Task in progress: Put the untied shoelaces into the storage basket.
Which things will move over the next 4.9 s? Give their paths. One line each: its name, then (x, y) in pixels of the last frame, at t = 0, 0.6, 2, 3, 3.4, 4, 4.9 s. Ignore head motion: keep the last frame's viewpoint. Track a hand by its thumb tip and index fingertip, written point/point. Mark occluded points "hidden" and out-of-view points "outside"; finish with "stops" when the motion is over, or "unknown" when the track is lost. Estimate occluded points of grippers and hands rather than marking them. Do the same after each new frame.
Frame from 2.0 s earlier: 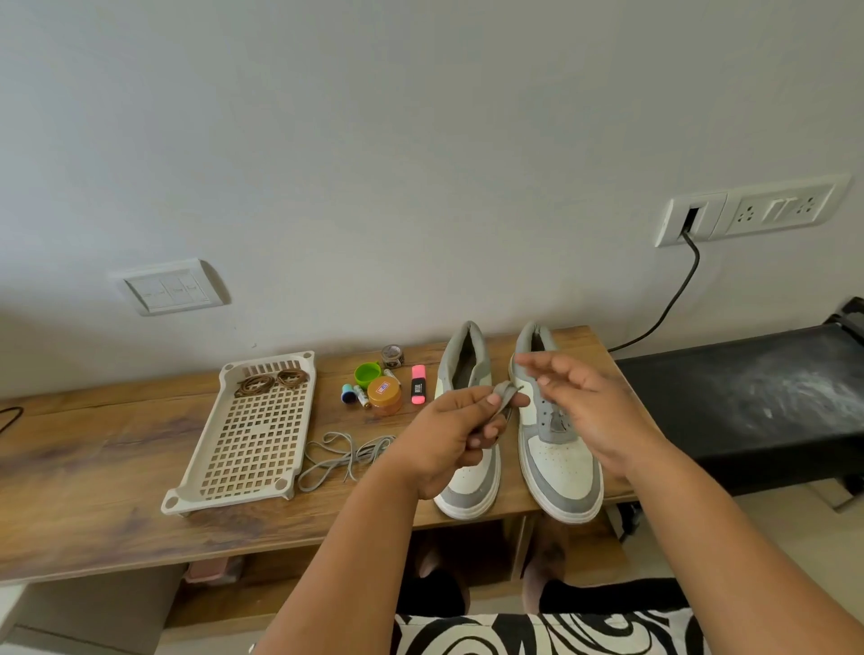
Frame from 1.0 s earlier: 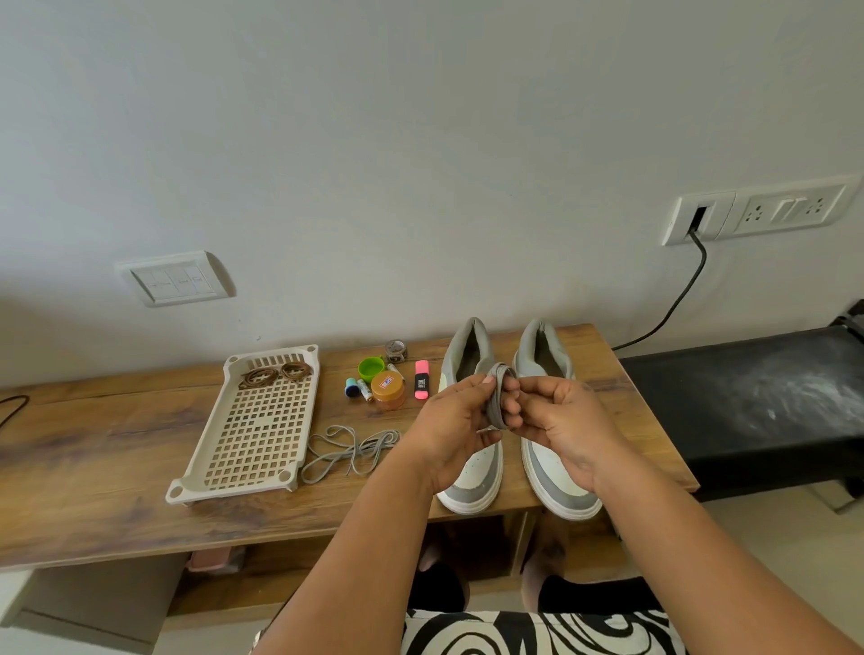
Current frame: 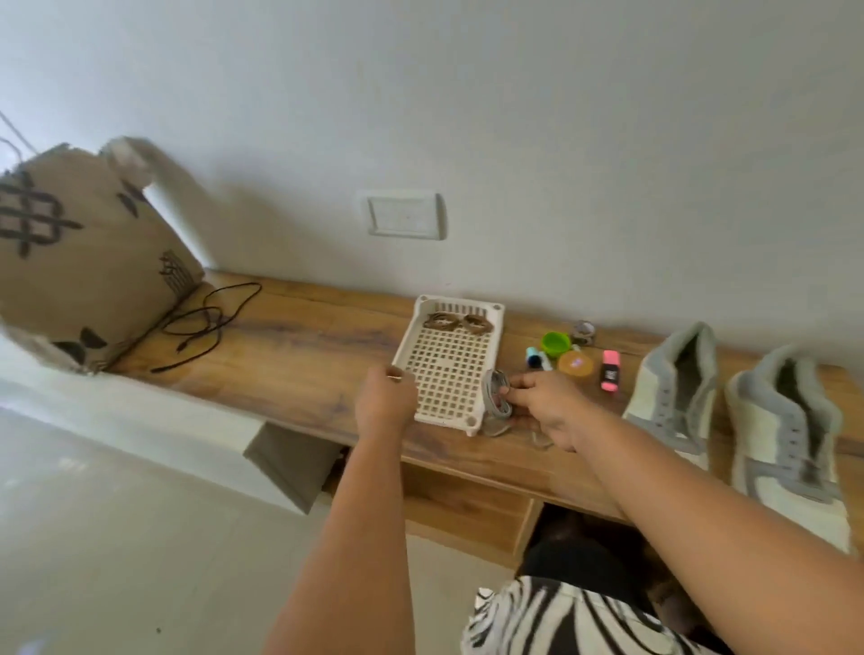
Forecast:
gray shoelace: (495, 394) (406, 399) (417, 401) stops
gray shoelace: (535, 435) hidden (757, 415) (795, 429) (767, 421) (798, 445) (732, 414)
left hand: (407, 369)/(403, 372) (358, 382)/(354, 391) (763, 395)/(710, 375) (802, 441)/(801, 453) (746, 396)/(772, 418) (806, 450)/(831, 477) (736, 392)/(714, 335)
right hand: (498, 393)/(492, 392) (415, 385)/(411, 386) (778, 434)/(779, 421) (783, 444)/(823, 440) (817, 418)/(819, 395) (848, 407)/(804, 389) (760, 438)/(765, 474)

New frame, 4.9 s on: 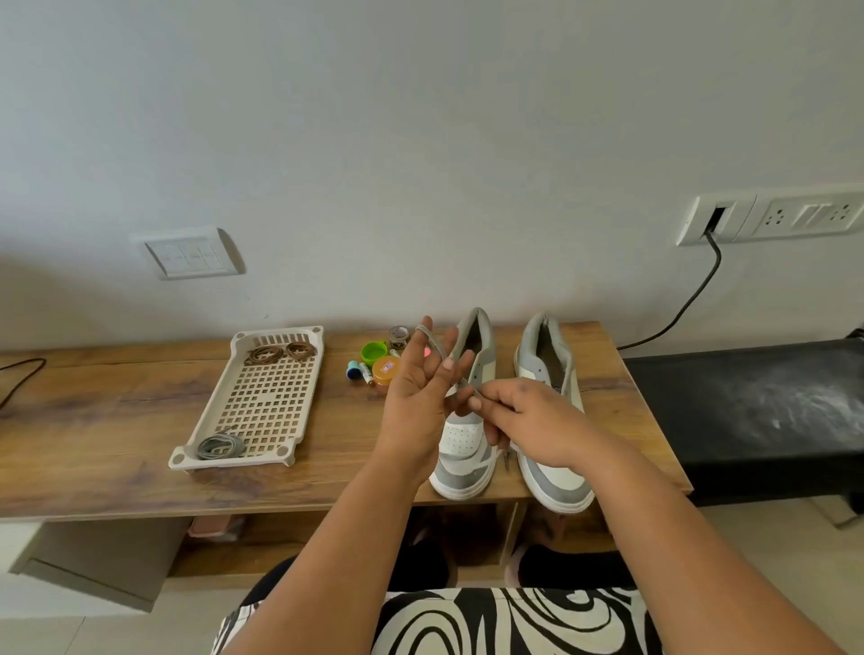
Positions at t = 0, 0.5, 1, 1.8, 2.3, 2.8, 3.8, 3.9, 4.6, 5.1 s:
gray shoelace: (462, 382) (506, 428) (533, 404) (512, 437) (511, 433) (516, 431) (507, 426) (509, 430) (524, 432) (532, 434)
left hand: (451, 364)/(432, 319) (490, 393)/(490, 336) (513, 413)/(521, 360) (501, 395)/(519, 406) (505, 395)/(532, 400) (501, 394)/(527, 374) (471, 382)/(478, 323) (482, 390)/(510, 338) (502, 428)/(529, 397) (506, 431)/(538, 420)
right hand: (467, 398)/(474, 427) (489, 378)/(478, 414) (552, 326)/(521, 339) (514, 400)/(492, 373) (536, 364)/(542, 370) (515, 379)/(491, 375) (498, 389)/(489, 412) (510, 375)/(497, 401) (548, 334)/(521, 342) (546, 339)/(520, 348)

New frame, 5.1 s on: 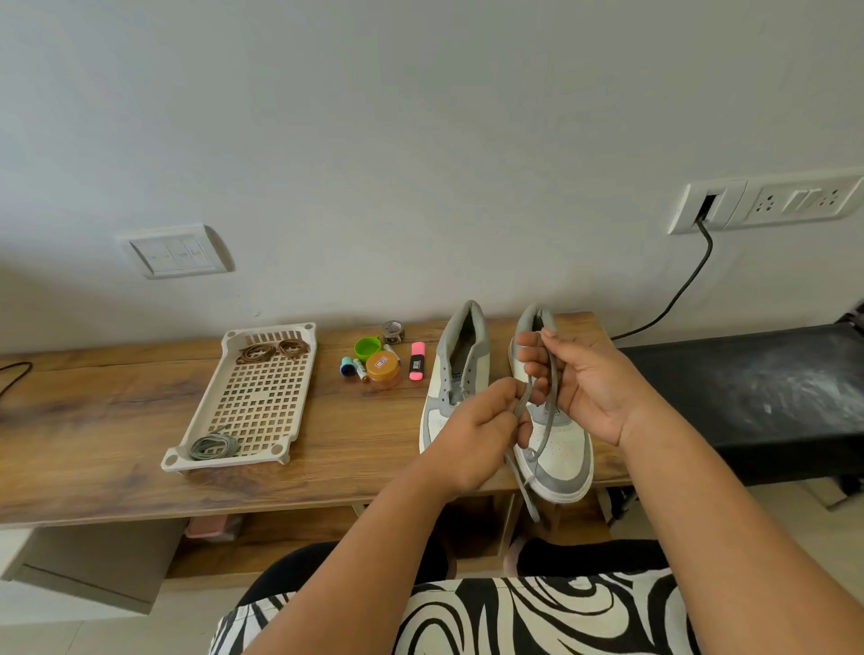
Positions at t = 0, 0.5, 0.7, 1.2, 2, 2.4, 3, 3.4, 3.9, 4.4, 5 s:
gray shoelace: (527, 425) (506, 424) (501, 416) (478, 399) (504, 408) (524, 382) (504, 421) (492, 403) (499, 399) (452, 387) (495, 387)
left hand: (501, 423)/(532, 412) (489, 367)/(514, 380) (480, 361)/(507, 371) (456, 351)/(474, 335) (485, 383)/(496, 341) (490, 402)/(492, 418) (474, 400)/(495, 423) (478, 390)/(499, 408) (484, 388)/(509, 407) (430, 340)/(452, 326) (471, 370)/(481, 340)
right hand: (539, 330)/(513, 340) (523, 374)/(521, 337) (488, 375)/(470, 363) (476, 380)/(458, 365) (515, 333)/(508, 356) (614, 288)/(591, 282) (539, 380)/(548, 369) (492, 384)/(470, 382) (504, 369)/(480, 345) (452, 401)/(444, 404) (505, 341)/(500, 365)

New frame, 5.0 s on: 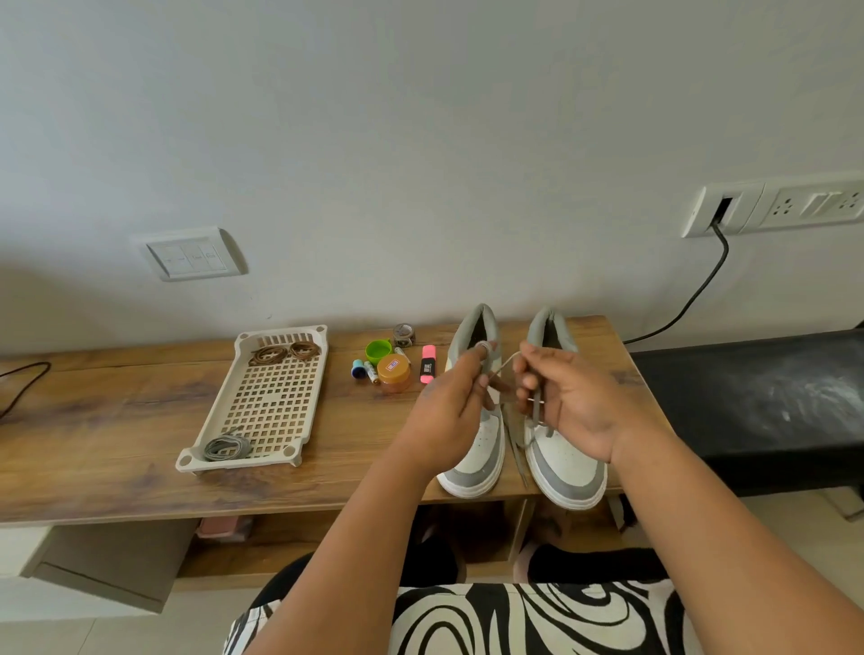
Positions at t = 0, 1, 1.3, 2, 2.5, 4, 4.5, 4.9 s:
gray shoelace: (509, 392) (502, 415) (503, 417) (513, 408) (477, 404) (519, 389) (498, 409) (513, 396)
left hand: (485, 374)/(495, 344) (475, 378)/(489, 401) (474, 380)/(492, 404) (491, 385)/(515, 404) (461, 354)/(480, 333) (478, 384)/(491, 408) (477, 377)/(491, 401) (485, 379)/(503, 405)
right hand: (520, 345)/(515, 370) (503, 409)/(497, 373) (503, 374)/(500, 369) (526, 364)/(521, 354) (475, 411)/(469, 409) (524, 362)/(527, 320) (491, 399)/(483, 365) (517, 361)/(507, 355)

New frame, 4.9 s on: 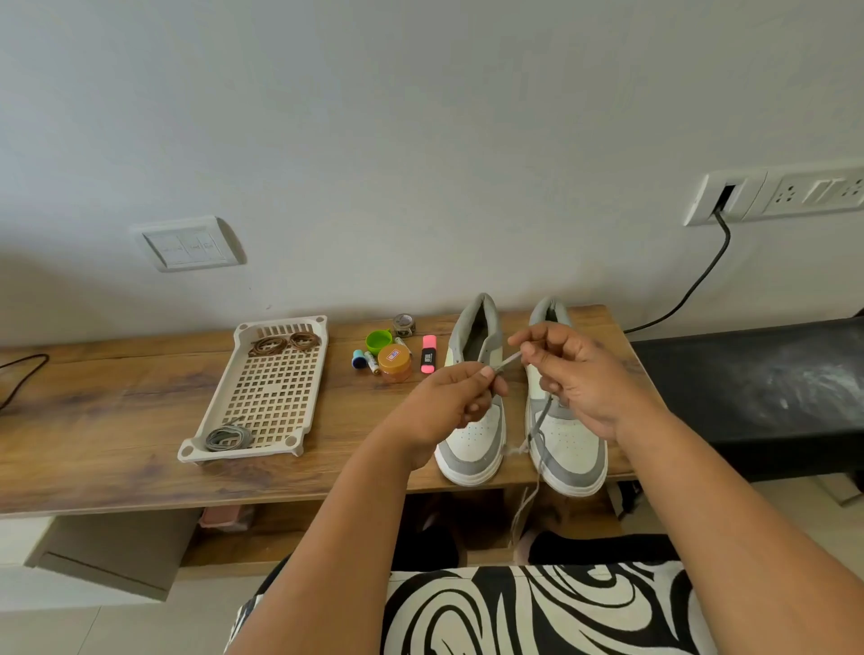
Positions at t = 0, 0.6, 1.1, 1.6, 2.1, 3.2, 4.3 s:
gray shoelace: (516, 385) (459, 358) (503, 368) (505, 377) (480, 370) (490, 364) (494, 373)
left hand: (488, 368)/(506, 393) (449, 332)/(472, 316) (486, 367)/(494, 358) (475, 375)/(479, 403) (470, 349)/(495, 365) (471, 369)/(482, 382) (474, 374)/(496, 393)
right hand: (520, 350)/(510, 344) (472, 373)/(459, 382) (511, 340)/(497, 356) (546, 333)/(544, 319) (484, 376)/(486, 393) (572, 308)/(548, 325) (564, 327)/(580, 288)

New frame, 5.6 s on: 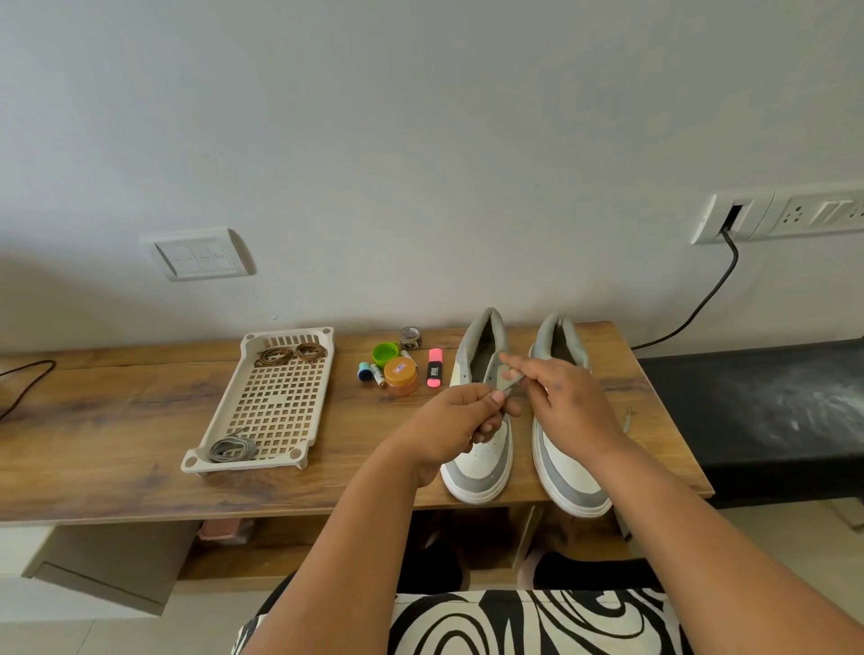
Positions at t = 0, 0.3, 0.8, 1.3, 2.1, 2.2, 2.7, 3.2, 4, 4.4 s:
gray shoelace: (510, 390) (487, 390) (480, 373) (504, 376) (468, 368) (478, 368) (512, 399) (495, 372) (490, 381) (490, 383)
left hand: (499, 390)/(518, 414) (486, 368)/(509, 382) (479, 368)/(492, 354) (495, 385)/(513, 402) (467, 364)/(486, 350) (479, 372)/(497, 376) (508, 395)/(521, 416) (492, 373)/(509, 391) (484, 368)/(502, 390) (483, 368)/(501, 387)
right hand: (521, 376)/(500, 351) (487, 397)/(473, 403) (487, 395)/(482, 428) (573, 327)/(552, 320) (471, 407)/(467, 435) (479, 391)/(480, 426) (539, 357)/(520, 359) (506, 369)/(484, 343) (495, 385)/(478, 371) (489, 393)/(477, 386)

